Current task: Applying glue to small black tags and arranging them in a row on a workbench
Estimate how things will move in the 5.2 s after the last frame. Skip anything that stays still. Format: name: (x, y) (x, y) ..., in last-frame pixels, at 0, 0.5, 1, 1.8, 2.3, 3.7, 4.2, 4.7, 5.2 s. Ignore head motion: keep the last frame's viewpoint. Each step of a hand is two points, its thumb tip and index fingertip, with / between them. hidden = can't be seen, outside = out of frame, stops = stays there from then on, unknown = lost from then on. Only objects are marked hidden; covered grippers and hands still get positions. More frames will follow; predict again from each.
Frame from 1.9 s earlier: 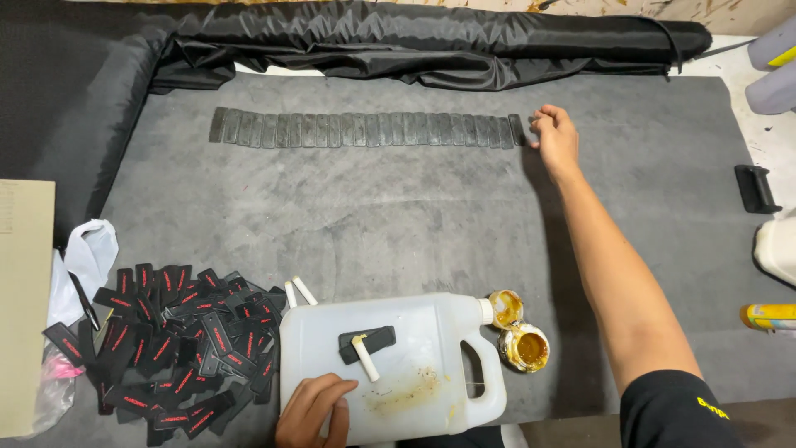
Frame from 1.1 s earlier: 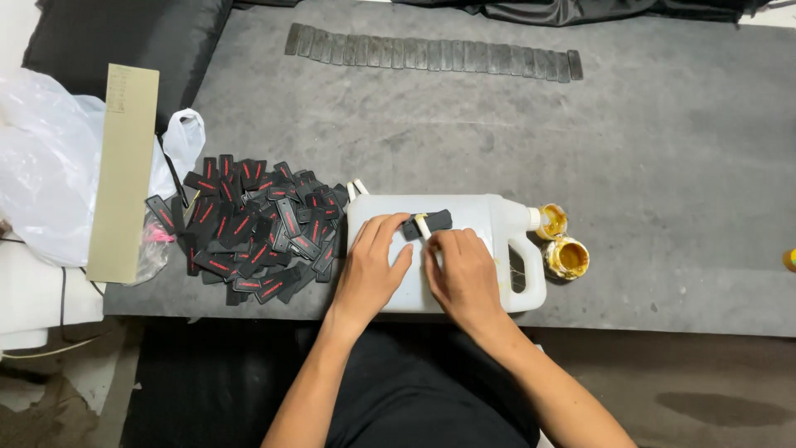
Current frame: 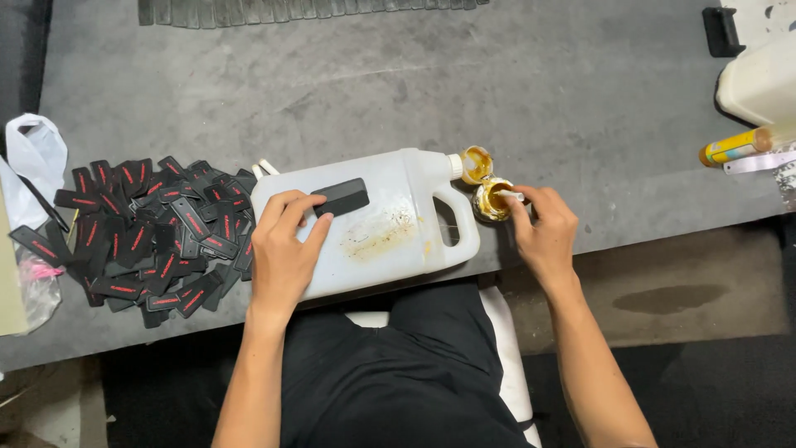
white glue applicator stick: (509, 194) (542, 195) (594, 200) (357, 242) (346, 242) (364, 227) (392, 214) (376, 216) (371, 223)
small black tag: (340, 195) (367, 229) (368, 233) (362, 233) (362, 233) (335, 244) (341, 234) (338, 237) (331, 247)
left hand: (326, 214)/(323, 199) (348, 237)/(348, 230) (351, 251)/(342, 234) (298, 240)/(313, 227) (282, 241)/(301, 222) (289, 240)/(308, 220) (291, 248)/(311, 228) (281, 251)/(305, 228) (304, 253)/(309, 229)
right hand: (511, 196)/(514, 188) (557, 193)/(552, 190) (596, 204)/(599, 200) (354, 238)/(355, 236) (347, 238)/(344, 238) (366, 224)/(363, 223) (392, 211)/(389, 211) (376, 214)/(371, 215) (378, 220)/(368, 222)

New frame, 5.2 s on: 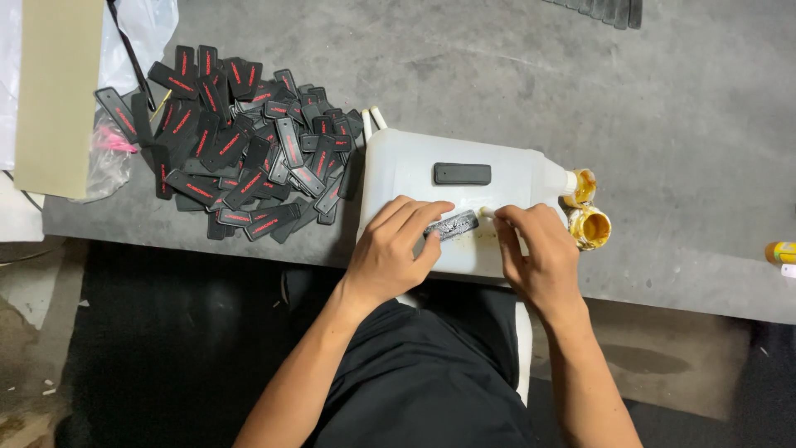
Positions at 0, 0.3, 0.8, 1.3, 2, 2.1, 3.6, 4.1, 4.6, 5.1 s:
white glue applicator stick: (491, 215) (529, 217) (502, 216) (502, 230) (530, 221) (506, 231) (575, 245) (579, 264) (587, 268) (591, 255)
small black tag: (451, 227) (452, 225) (468, 224) stops
left hand: (434, 226)/(454, 205) (439, 238)/(451, 208) (456, 240)/(463, 211) (447, 238)/(459, 213) (442, 240)/(459, 212) (442, 238)/(458, 211) (431, 231)/(454, 207) (440, 231)/(459, 209) (443, 231)/(461, 207) (447, 229)/(460, 208)
right hand: (506, 216)/(499, 215) (546, 220)/(542, 216) (509, 218)/(505, 216) (512, 235)/(506, 232) (545, 230)/(545, 227) (514, 237)/(518, 231) (578, 257)/(592, 254) (572, 273)/(579, 284) (583, 275)/(592, 271) (579, 258)/(595, 260)

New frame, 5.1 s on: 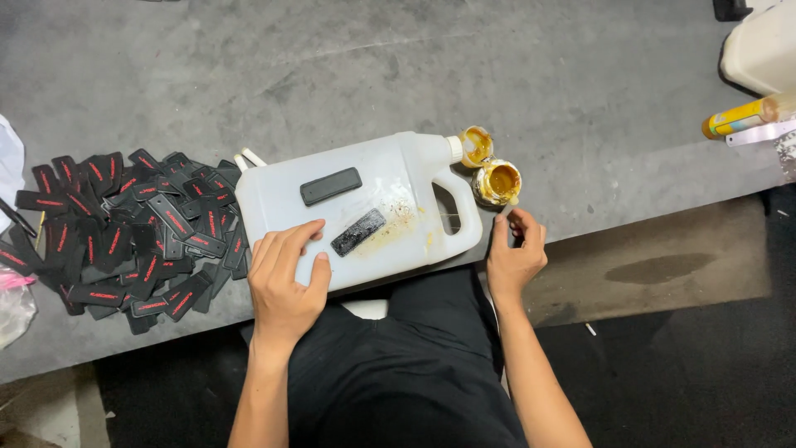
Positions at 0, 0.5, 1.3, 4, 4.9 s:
small black tag: (358, 231) (358, 231) (361, 242) outside outside
right hand: (501, 215)/(515, 211) (442, 245)/(450, 232) (375, 230)/(377, 231) outside outside

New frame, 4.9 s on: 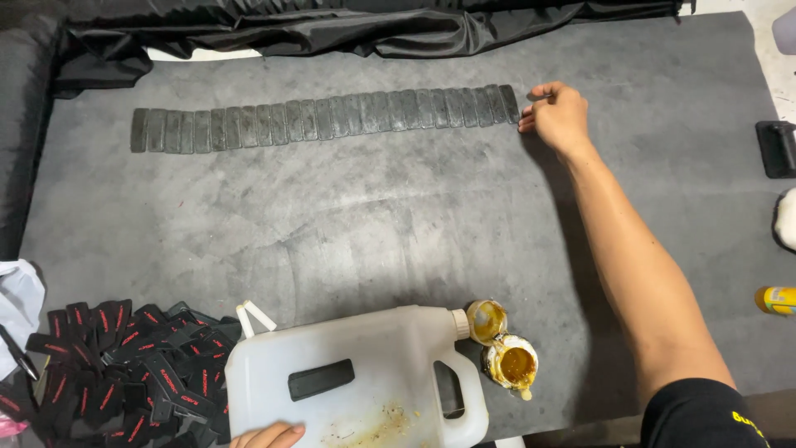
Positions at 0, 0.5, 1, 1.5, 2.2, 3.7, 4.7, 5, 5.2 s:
white glue applicator stick: (526, 395) (526, 395) (526, 395) (550, 412) (524, 365) outside outside outside outside
small black tag: (321, 378) (321, 378) (318, 380) (315, 369) (357, 434) (349, 443) stops
left hand: (291, 445)/(301, 425) outside/(290, 431) (300, 431)/(286, 394) (302, 409)/(294, 388) outside outside outside stops
right hand: (549, 109)/(531, 96) (575, 227)/(568, 212) (510, 403)/(525, 393) (535, 408)/(540, 404) (527, 364)/(531, 359) outside outside outside outside

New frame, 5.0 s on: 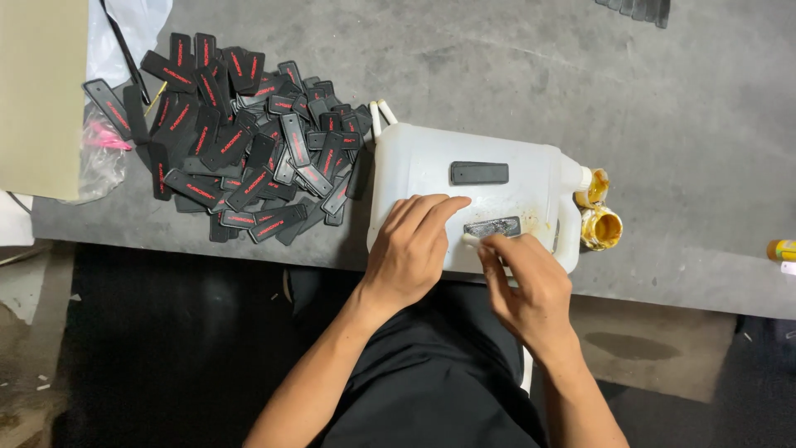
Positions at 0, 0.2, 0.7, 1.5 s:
white glue applicator stick: (475, 241) (486, 236) (517, 235) (533, 233)
right hand: (483, 247)/(480, 244) (497, 243)/(491, 240) (530, 243)/(526, 236) (541, 235)/(541, 239)

